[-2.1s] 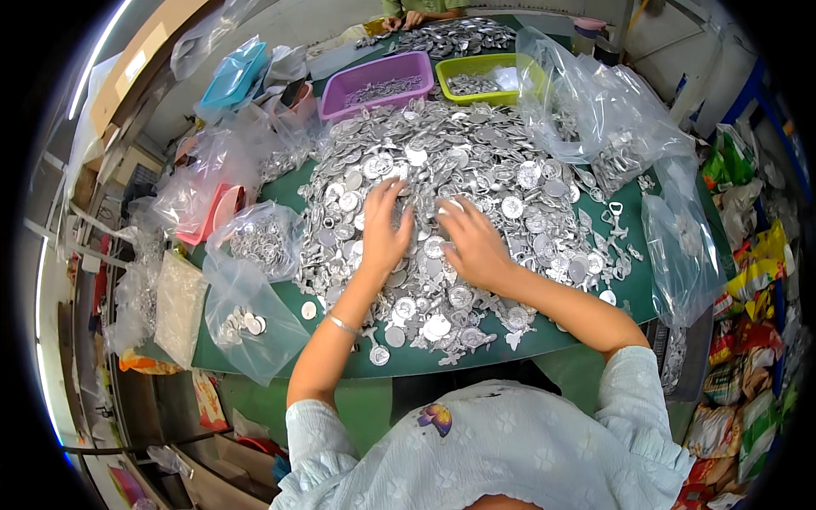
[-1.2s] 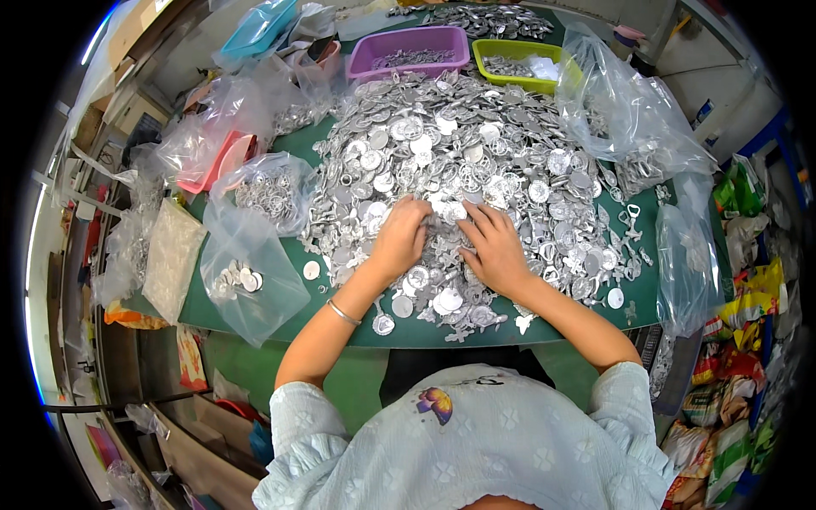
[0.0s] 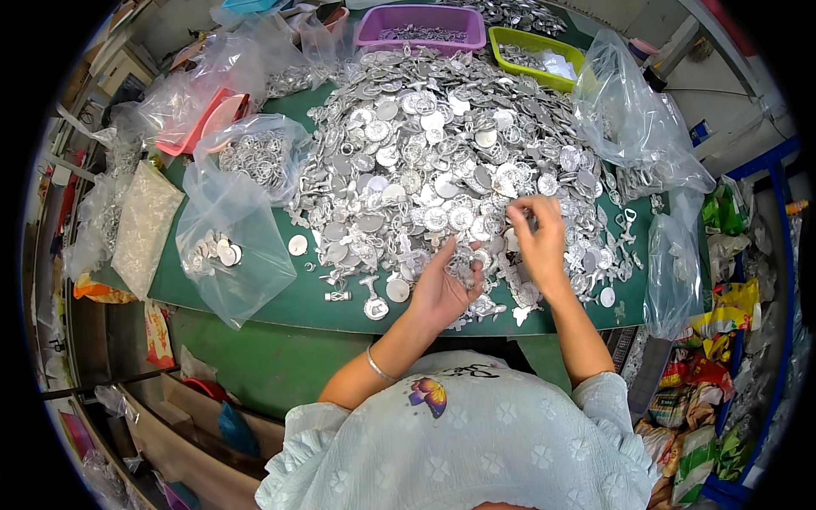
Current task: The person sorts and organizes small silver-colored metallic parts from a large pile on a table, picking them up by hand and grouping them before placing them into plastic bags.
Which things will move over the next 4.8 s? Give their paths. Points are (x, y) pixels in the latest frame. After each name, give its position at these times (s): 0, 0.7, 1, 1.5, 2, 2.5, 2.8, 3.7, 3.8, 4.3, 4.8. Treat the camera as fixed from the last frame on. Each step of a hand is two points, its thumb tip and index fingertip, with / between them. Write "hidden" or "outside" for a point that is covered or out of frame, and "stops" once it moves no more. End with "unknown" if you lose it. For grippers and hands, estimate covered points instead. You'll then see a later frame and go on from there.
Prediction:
bunch of silver openwork charms: (462, 273) (463, 289) (457, 292) (459, 293) (465, 295) (467, 300) (469, 303) (478, 284) (478, 280) (474, 253) (466, 239)
left hand: (447, 242)/(472, 246) (461, 264)/(477, 252) (458, 264)/(468, 250) (466, 268)/(473, 248) (462, 262)/(479, 257) (466, 264)/(483, 260) (470, 267)/(488, 269) (486, 259)/(496, 240) (486, 259)/(494, 236) (464, 222)/(482, 211) (436, 201)/(469, 195)
right hand: (502, 218)/(509, 209) (473, 217)/(480, 206) (478, 207)/(486, 205) (499, 206)/(502, 193) (501, 226)/(513, 210) (495, 251)/(503, 241) (495, 226)/(497, 205) (525, 180)/(529, 164) (527, 184)/(534, 172) (490, 159)/(496, 153) (500, 172)/(500, 173)

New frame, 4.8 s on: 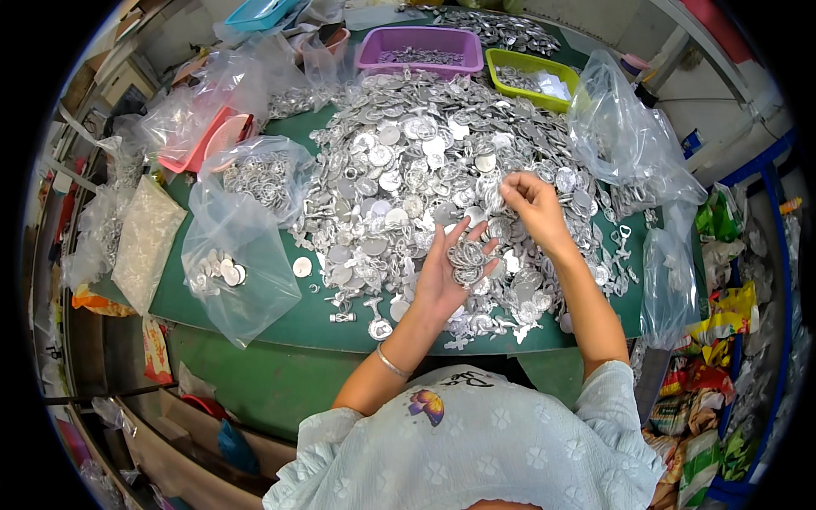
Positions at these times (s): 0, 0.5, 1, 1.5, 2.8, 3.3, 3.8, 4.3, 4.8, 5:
bunch of silver openwork charms: (467, 261) (462, 268) (464, 269) (462, 280) (458, 261) (452, 264) (448, 272) (454, 263) (446, 262) (448, 269)
left hand: (437, 225)/(469, 218) (451, 239)/(463, 225) (453, 242)/(467, 230) (461, 260)/(469, 246) (439, 238)/(456, 218) (431, 242)/(453, 222) (429, 245)/(449, 240) (434, 237)/(457, 223) (430, 238)/(443, 224) (433, 249)/(442, 233)
right hand: (498, 196)/(499, 196) (465, 178)/(477, 178) (448, 198)/(453, 179) (496, 177)/(500, 173) (467, 207)/(470, 201) (460, 191)/(474, 189) (491, 169)/(497, 158) (490, 152)/(488, 146) (425, 190)/(419, 167) (415, 189)/(411, 167)

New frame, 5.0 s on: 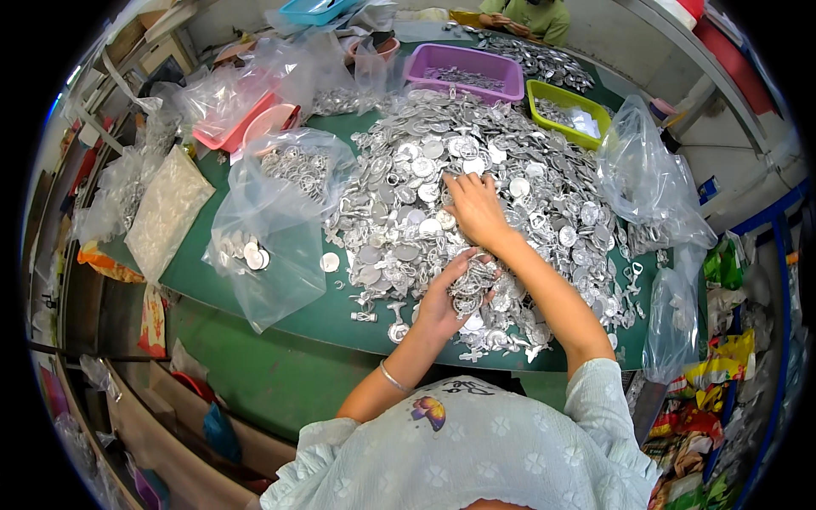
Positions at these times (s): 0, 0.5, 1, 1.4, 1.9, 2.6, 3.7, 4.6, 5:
left hand: (462, 261)/(471, 248) (443, 259)/(463, 239) (439, 264)/(464, 251) (440, 268)/(462, 250) (457, 257)/(466, 242) (290, 149)/(266, 143) (444, 261)/(453, 232) (432, 125)/(417, 120) (430, 128)/(417, 121)
right hand: (449, 204)/(448, 182) (470, 237)/(468, 229) (451, 228)/(453, 207) (464, 218)/(467, 205) (466, 271)/(463, 245) (493, 288)/(486, 279) (498, 239)/(499, 220) (435, 125)/(445, 116) (433, 124)/(436, 119)

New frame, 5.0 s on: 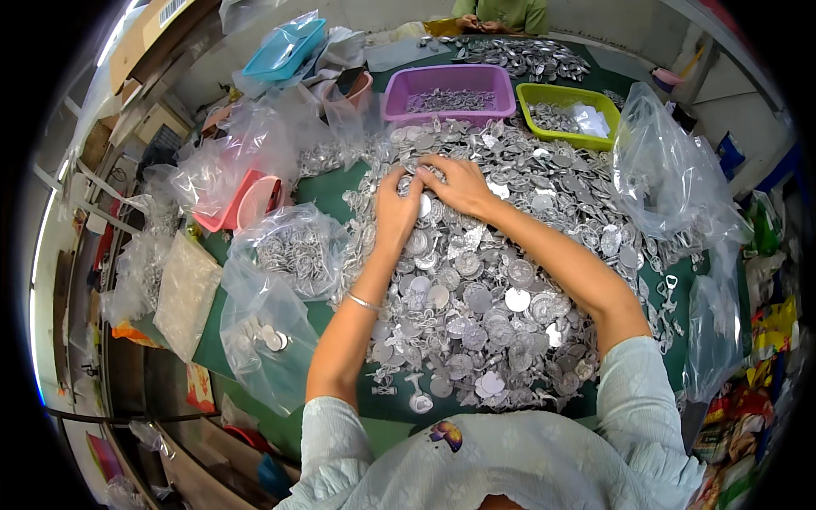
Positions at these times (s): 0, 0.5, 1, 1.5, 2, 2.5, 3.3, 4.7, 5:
bunch of silver openwork charms: hidden hidden hidden hidden hidden (539, 300) (486, 389) (475, 403) (477, 397)
handful of mixed silver parts: (418, 180) (437, 219) (464, 291) hidden hidden hidden hidden hidden hidden
left hand: (418, 176)/(404, 169) (438, 219)/(427, 201) (456, 308)/(458, 292) (479, 359)/(502, 346) (464, 375)/(478, 360) (485, 376)/(486, 353) (476, 372)/(497, 363) (467, 371)/(484, 379) (467, 380)/(485, 357)
right hand: (419, 173)/(424, 163) (445, 218)/(445, 193) (486, 302)/(469, 295) (531, 312)/(528, 306) (559, 277)/(560, 263) (530, 305)/(541, 295) (498, 333)/(498, 313) (498, 301)/(505, 292) (452, 324)/(456, 311)

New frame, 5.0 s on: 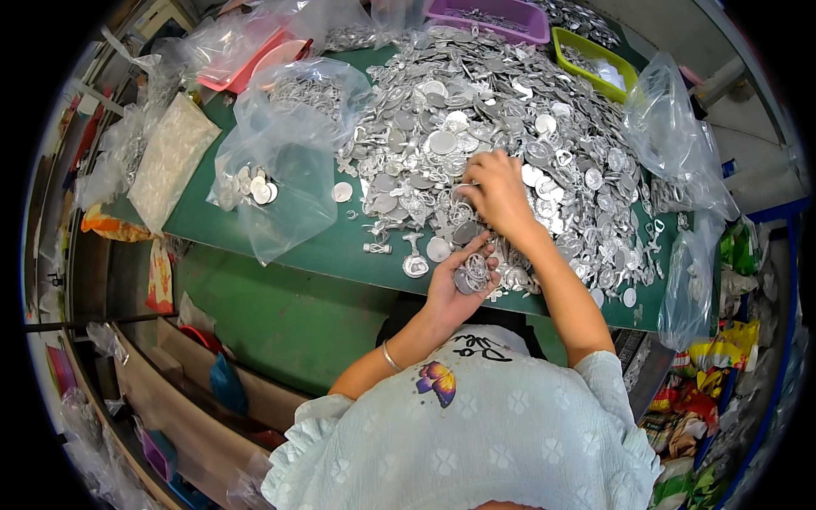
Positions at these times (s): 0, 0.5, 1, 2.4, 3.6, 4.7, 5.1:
bunch of silver openwork charms: (473, 273) (455, 278) (452, 280) (447, 273) hidden hidden hidden
clear plastic bag of openwork charms: (309, 97) (309, 97) (309, 97) (309, 97) (310, 95) (325, 92) (320, 94)
left hand: (468, 250)/(485, 233) (451, 247)/(464, 247) (444, 248)/(461, 242) (444, 256)/(454, 233) (310, 113)/(276, 100) (309, 136)/(295, 134) (331, 151)/(302, 139)
right hand: (462, 189)/(468, 176) (459, 222)/(461, 204) (448, 209)/(446, 195) (446, 172)/(438, 152) (418, 144)/(421, 119) (335, 91)/(335, 81) (346, 124)/(350, 119)

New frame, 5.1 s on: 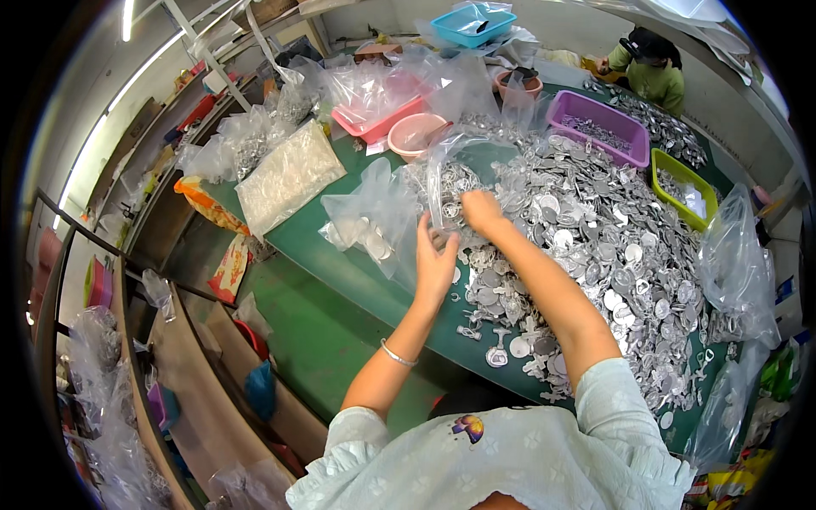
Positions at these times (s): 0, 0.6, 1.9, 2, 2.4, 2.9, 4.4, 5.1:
stack of round silver medallions: hidden hidden hidden hidden (527, 289) (536, 352) (521, 404) (522, 402)
left hand: (454, 235)/(430, 214) (484, 285)/(484, 271) (526, 330)/(535, 311) (541, 306)/(552, 290) (524, 288)/(532, 283) (529, 338)/(545, 338) (529, 383)/(542, 386) (531, 384)/(544, 380)
right hand: (465, 209)/(469, 205) (508, 270)/(503, 259) (582, 271)/(577, 263) (589, 269)/(586, 262) (561, 317)/(576, 295) (547, 367)/(547, 341) (583, 357)/(586, 354) (566, 375)/(573, 369)

